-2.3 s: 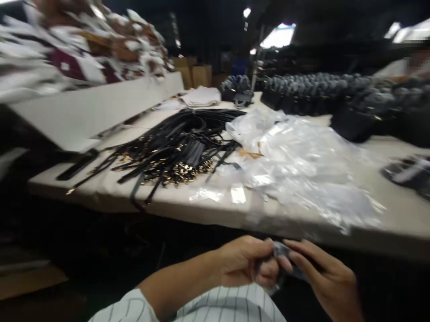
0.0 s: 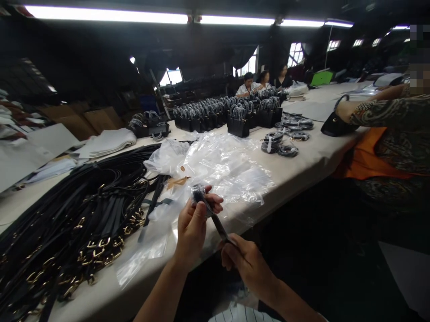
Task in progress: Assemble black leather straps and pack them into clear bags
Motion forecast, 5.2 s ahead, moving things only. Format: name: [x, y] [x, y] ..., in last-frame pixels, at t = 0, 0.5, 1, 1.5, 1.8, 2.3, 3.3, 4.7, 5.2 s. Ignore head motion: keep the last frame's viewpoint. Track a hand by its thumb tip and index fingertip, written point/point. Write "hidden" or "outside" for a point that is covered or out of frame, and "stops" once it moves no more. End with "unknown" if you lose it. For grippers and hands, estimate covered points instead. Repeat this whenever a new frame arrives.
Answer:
black strap in clear plastic sleeve: [202, 199] [225, 241] [222, 233] [203, 207] [214, 209] [209, 234] [236, 275] [208, 252] [196, 248]
left hand: [203, 202]/[211, 190] [231, 261]/[236, 262] [202, 228]/[229, 231] [196, 209]/[210, 198] [219, 223]/[222, 207] [217, 244]/[216, 244] [229, 292]/[245, 279] [196, 275]/[217, 250] [189, 271]/[199, 243]
right hand: [226, 243]/[220, 250] [238, 247]/[235, 244] [235, 222]/[226, 224] [220, 230]/[214, 234] [216, 250]/[211, 253] [228, 242]/[231, 245] [228, 245]/[229, 230] [217, 242]/[208, 233] [199, 235]/[195, 226]

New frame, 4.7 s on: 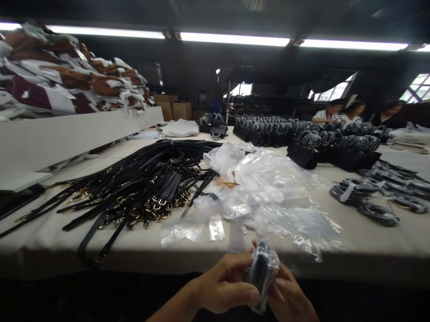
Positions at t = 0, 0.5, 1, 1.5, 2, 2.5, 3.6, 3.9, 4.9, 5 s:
black strap in clear plastic sleeve: [262, 276] [247, 260] [250, 269] [252, 261] [225, 232] [176, 168] [177, 178] stops
bunch of small clear plastic bags: [181, 233] [181, 233] [181, 233] [181, 233] [181, 233] [198, 219] [204, 233] [224, 231] [217, 213] [217, 213]
left hand: [261, 295]/[276, 281] [241, 281]/[251, 258] [244, 250]/[261, 274] [251, 250]/[258, 271] [217, 226]/[222, 240] [176, 172]/[180, 177] [178, 179]/[181, 184] [180, 180]/[183, 185] stops
right hand: [273, 272]/[257, 253] [251, 249]/[245, 237] [264, 263]/[251, 239] [262, 257]/[251, 239] [240, 239]/[233, 216] [210, 205]/[212, 202] [207, 212]/[203, 211] [233, 211]/[227, 208] [194, 221]/[199, 225] [199, 208]/[205, 213]

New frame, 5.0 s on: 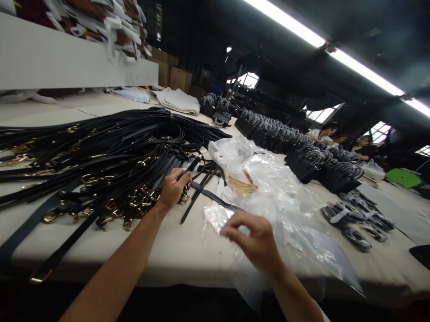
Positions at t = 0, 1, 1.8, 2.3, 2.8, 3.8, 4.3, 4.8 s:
black strap in clear plastic sleeve: [188, 169] [188, 168] [268, 235] [307, 288] outside [298, 270] [265, 242] [258, 241]
left hand: [190, 173]/[190, 180] [189, 172]/[190, 179] [265, 262]/[277, 254] [294, 308]/[296, 293] unknown
right hand: [224, 227]/[227, 232] [242, 179]/[240, 182] [277, 242]/[269, 252] [319, 296]/[299, 295] outside [326, 305]/[298, 292] [280, 254]/[269, 262] [270, 255]/[266, 266]

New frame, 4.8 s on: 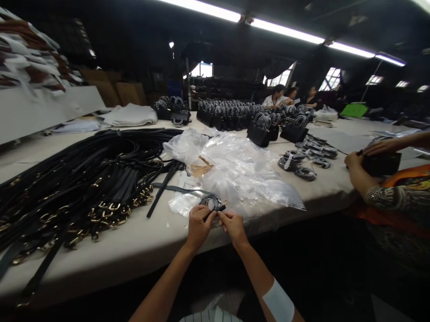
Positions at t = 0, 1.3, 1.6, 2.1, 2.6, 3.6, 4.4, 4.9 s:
black strap in clear plastic sleeve: [211, 206] [208, 207] [208, 210] [208, 209] [208, 207] [206, 210] [206, 208] [202, 209]
left hand: [216, 212]/[214, 216] [209, 214]/[210, 213] [206, 208]/[207, 209] [205, 204]/[205, 206] [207, 206]/[204, 206] [208, 209]/[204, 205] [207, 205]/[205, 208] [198, 198]/[196, 202]
right hand: [219, 211]/[220, 220] [211, 209]/[209, 209] [210, 208]/[211, 210] [207, 208]/[211, 211] [206, 207]/[206, 206] [208, 210]/[208, 206] [209, 207]/[209, 214] [210, 207]/[210, 215]

